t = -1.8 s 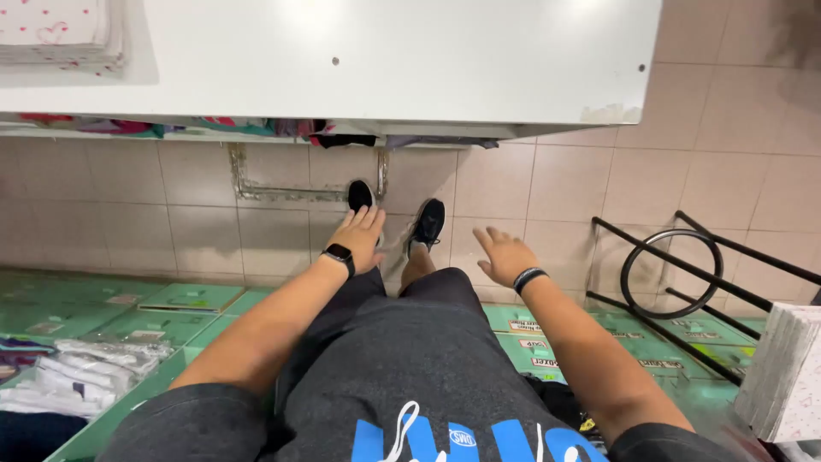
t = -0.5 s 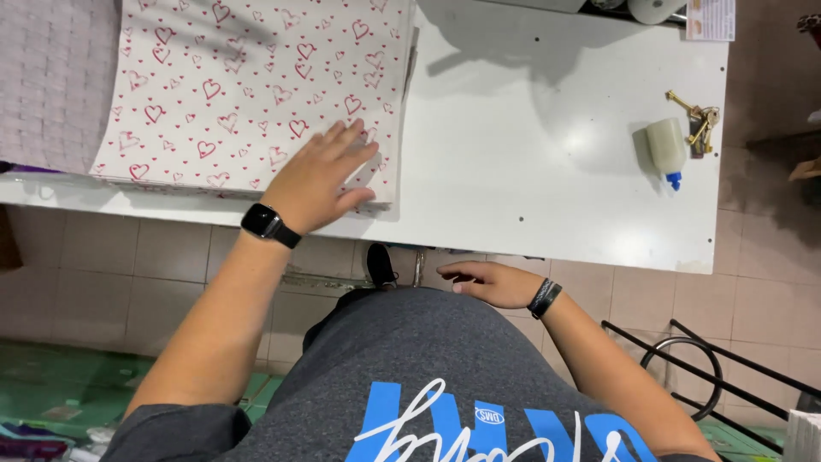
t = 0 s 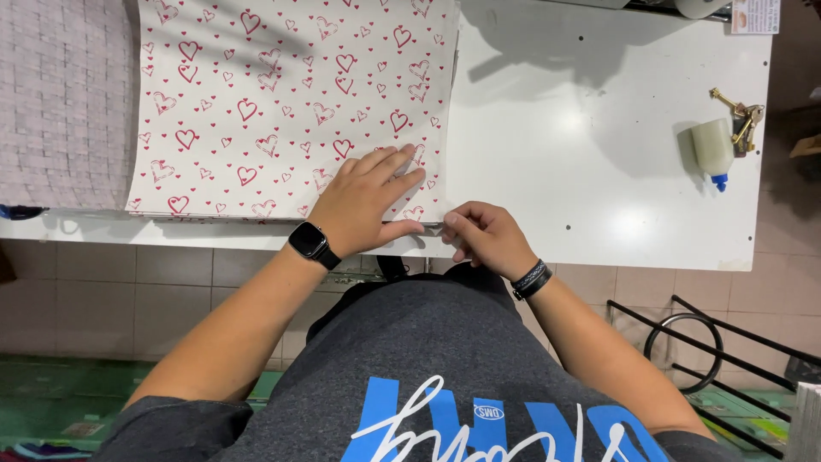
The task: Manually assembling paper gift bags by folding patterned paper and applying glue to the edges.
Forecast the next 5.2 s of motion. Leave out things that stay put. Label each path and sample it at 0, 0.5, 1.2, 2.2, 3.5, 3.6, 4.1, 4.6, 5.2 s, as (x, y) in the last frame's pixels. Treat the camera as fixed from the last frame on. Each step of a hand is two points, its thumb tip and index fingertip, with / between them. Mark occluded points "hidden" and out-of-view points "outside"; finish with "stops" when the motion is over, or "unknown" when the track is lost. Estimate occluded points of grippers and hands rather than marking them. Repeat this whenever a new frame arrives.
heart-patterned paper bag: (295, 103) (285, 101) (389, 144) (521, 147) (505, 137) stops
small glue bottle with blue nozzle: (713, 150) (713, 150) (713, 150) (727, 146) (693, 12) (692, 17) (686, 53) (676, 100) (689, 150)
left hand: (422, 230)/(426, 172) (411, 199)/(408, 199) (508, 265)/(506, 256) (630, 181)/(645, 129) (628, 140)/(624, 87) (626, 141)/(623, 87) (640, 137)/(628, 74) (620, 129)/(625, 90) (633, 150)/(627, 98)
right hand: (447, 216)/(444, 225) (446, 220)/(441, 225) (530, 188)/(521, 199) (724, 153)/(759, 139) (671, 5)/(670, 21) (671, 8)/(666, 26) (669, 46)/(665, 53) (660, 96)/(656, 102) (679, 143)/(667, 155)

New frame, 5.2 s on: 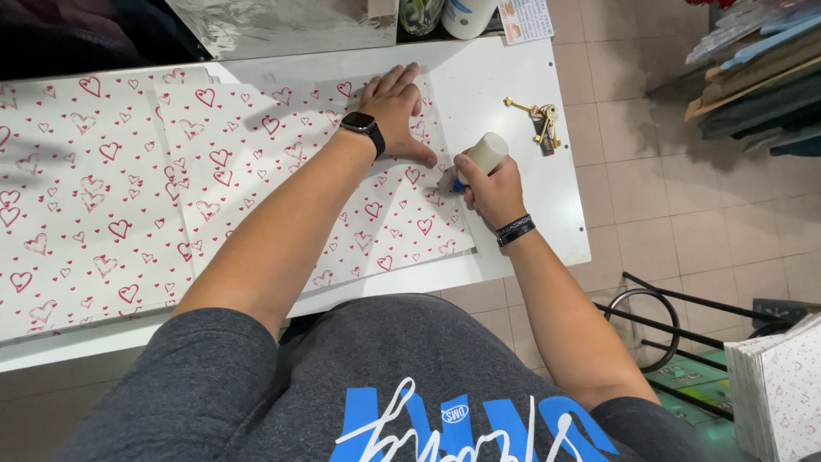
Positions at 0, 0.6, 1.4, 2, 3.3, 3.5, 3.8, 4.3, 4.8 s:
heart-patterned paper bag: (314, 180) (314, 180) (314, 180) (314, 180) (350, 217) (343, 232) (331, 262) (362, 304) (395, 313)
small glue bottle with blue nozzle: (482, 158) (494, 206) (477, 62) (452, 37) (495, 82) stops
left hand: (431, 168)/(412, 122) (433, 166)/(411, 120) (432, 170)/(410, 122) (432, 170)/(409, 119) (435, 151)/(406, 123) (431, 163)/(398, 136) (382, 193)/(367, 151) (372, 237)/(348, 182) (374, 272)/(328, 226)
right hand: (460, 156)/(461, 167) (468, 205)/(472, 212) (455, 49)/(454, 66) (424, 31)/(435, 53) (531, 194)/(529, 207) (523, 252)/(514, 274) (436, 329)/(427, 341) (418, 349)/(415, 349) (477, 297)/(482, 315)

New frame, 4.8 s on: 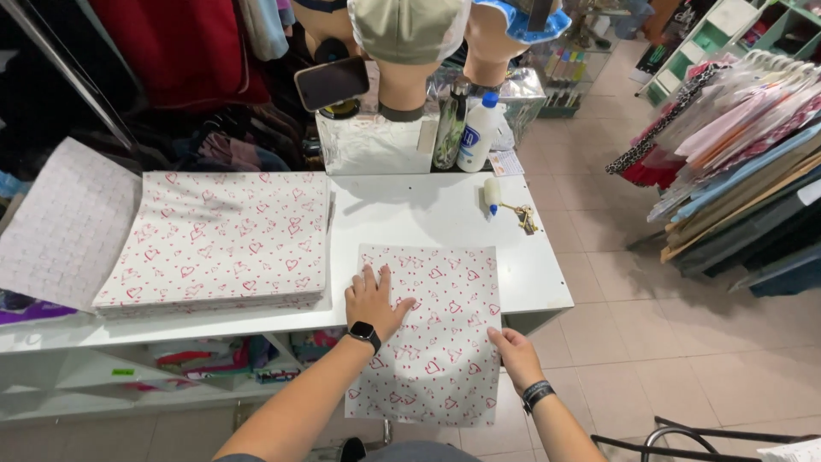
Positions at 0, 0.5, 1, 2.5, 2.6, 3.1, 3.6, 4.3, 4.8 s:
heart-patterned paper bag: (426, 334) (439, 320) (437, 314) (442, 290) (439, 288) (439, 292) stops
left hand: (413, 298)/(383, 265) (420, 298)/(387, 277) (411, 295)/(389, 275) (413, 267)/(412, 249) (412, 265)/(412, 250) (413, 266)/(411, 256) (406, 266)/(408, 261) stops
right hand: (490, 331)/(495, 346) (497, 305)/(498, 303) (499, 307)/(503, 287) (491, 261)/(505, 236) (473, 256)/(478, 230) (425, 266)/(423, 251) stops

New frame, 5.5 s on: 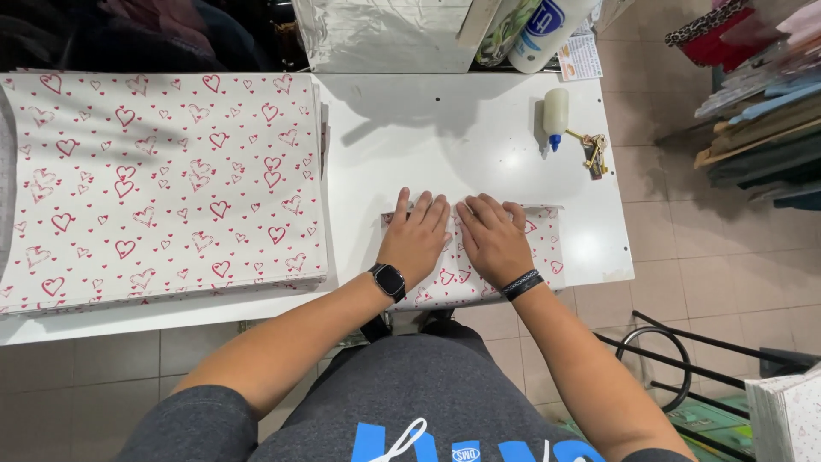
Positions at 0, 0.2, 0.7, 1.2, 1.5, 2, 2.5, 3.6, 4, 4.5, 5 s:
heart-patterned paper bag: (470, 259) (468, 262) (469, 265) (465, 264) (461, 264) (463, 264) (471, 267) (464, 270) (464, 271) (463, 271) (469, 290)
left hand: (450, 233)/(448, 206) (449, 235)/(448, 207) (442, 237)/(439, 208) (423, 243)/(409, 209) (414, 246)/(388, 209) (411, 245)/(381, 209) (448, 243)/(454, 215) (420, 246)/(401, 210) (415, 255)/(391, 219) (428, 261)/(425, 240) (450, 261)/(450, 250)
right hand: (461, 226)/(459, 207) (461, 226)/(462, 206) (470, 227)/(476, 204) (500, 226)/(513, 204) (508, 224)/(532, 203) (523, 219)/(551, 200) (453, 239)/(457, 211) (507, 235)/(536, 203) (510, 237)/(548, 205) (473, 263)/(487, 220) (472, 280)/(469, 258)

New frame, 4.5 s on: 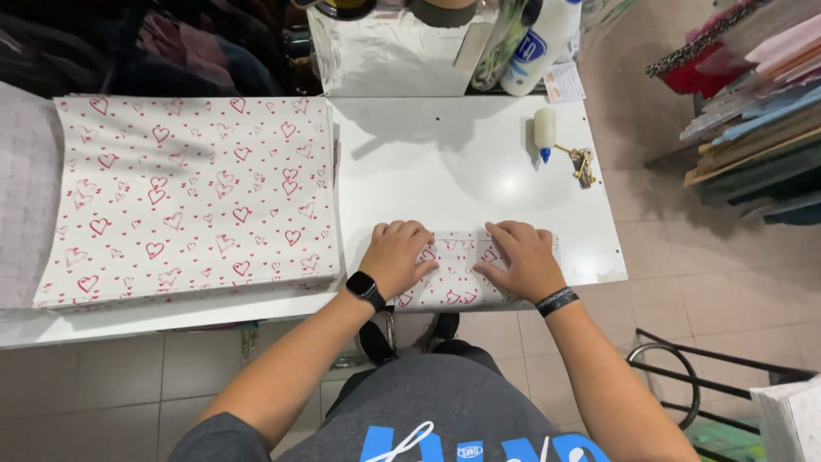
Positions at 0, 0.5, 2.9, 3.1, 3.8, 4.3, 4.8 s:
heart-patterned paper bag: (467, 273) (473, 292) (547, 401) (517, 395) (571, 334) (532, 323) (522, 321)
left hand: (434, 264)/(430, 244) (455, 263)/(454, 254) (465, 410)/(459, 412) (451, 396)/(444, 393) (493, 343)/(500, 343) (473, 372)/(467, 374) (466, 361)/(462, 362)
right hand: (476, 266)/(488, 227) (476, 282)/(473, 262) (592, 395)/(593, 403) (584, 388)/(582, 389) (648, 320)/(642, 320) (598, 347)/(596, 332) (539, 349)/(528, 348)

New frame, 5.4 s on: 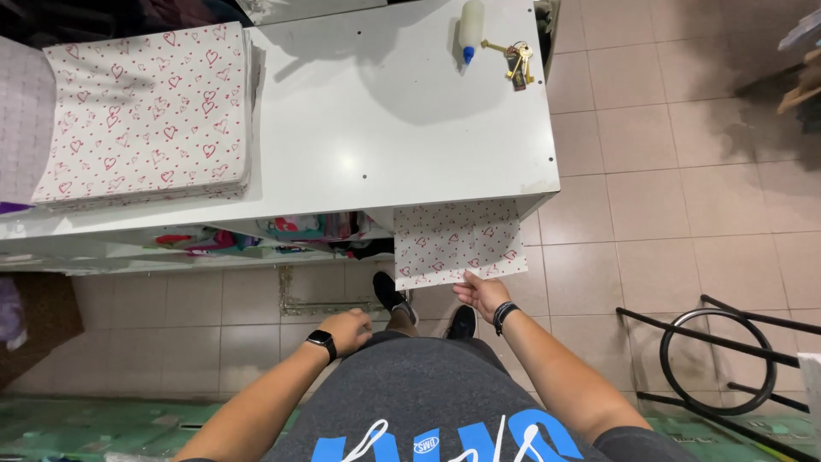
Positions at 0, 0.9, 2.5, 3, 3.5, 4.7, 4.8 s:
heart-patterned paper bag: (458, 241) (456, 226) (436, 229) (452, 224) (476, 258) (689, 384) (678, 368)
left hand: (368, 335)/(366, 330) (350, 378)/(347, 374) (273, 323)/(274, 323) unknown
right hand: (465, 272)/(463, 279) (465, 233)/(466, 243) (441, 230)/(444, 233) (448, 229)/(448, 234) (504, 290)/(501, 304) (680, 383)/(671, 380) (693, 385)/(678, 378)

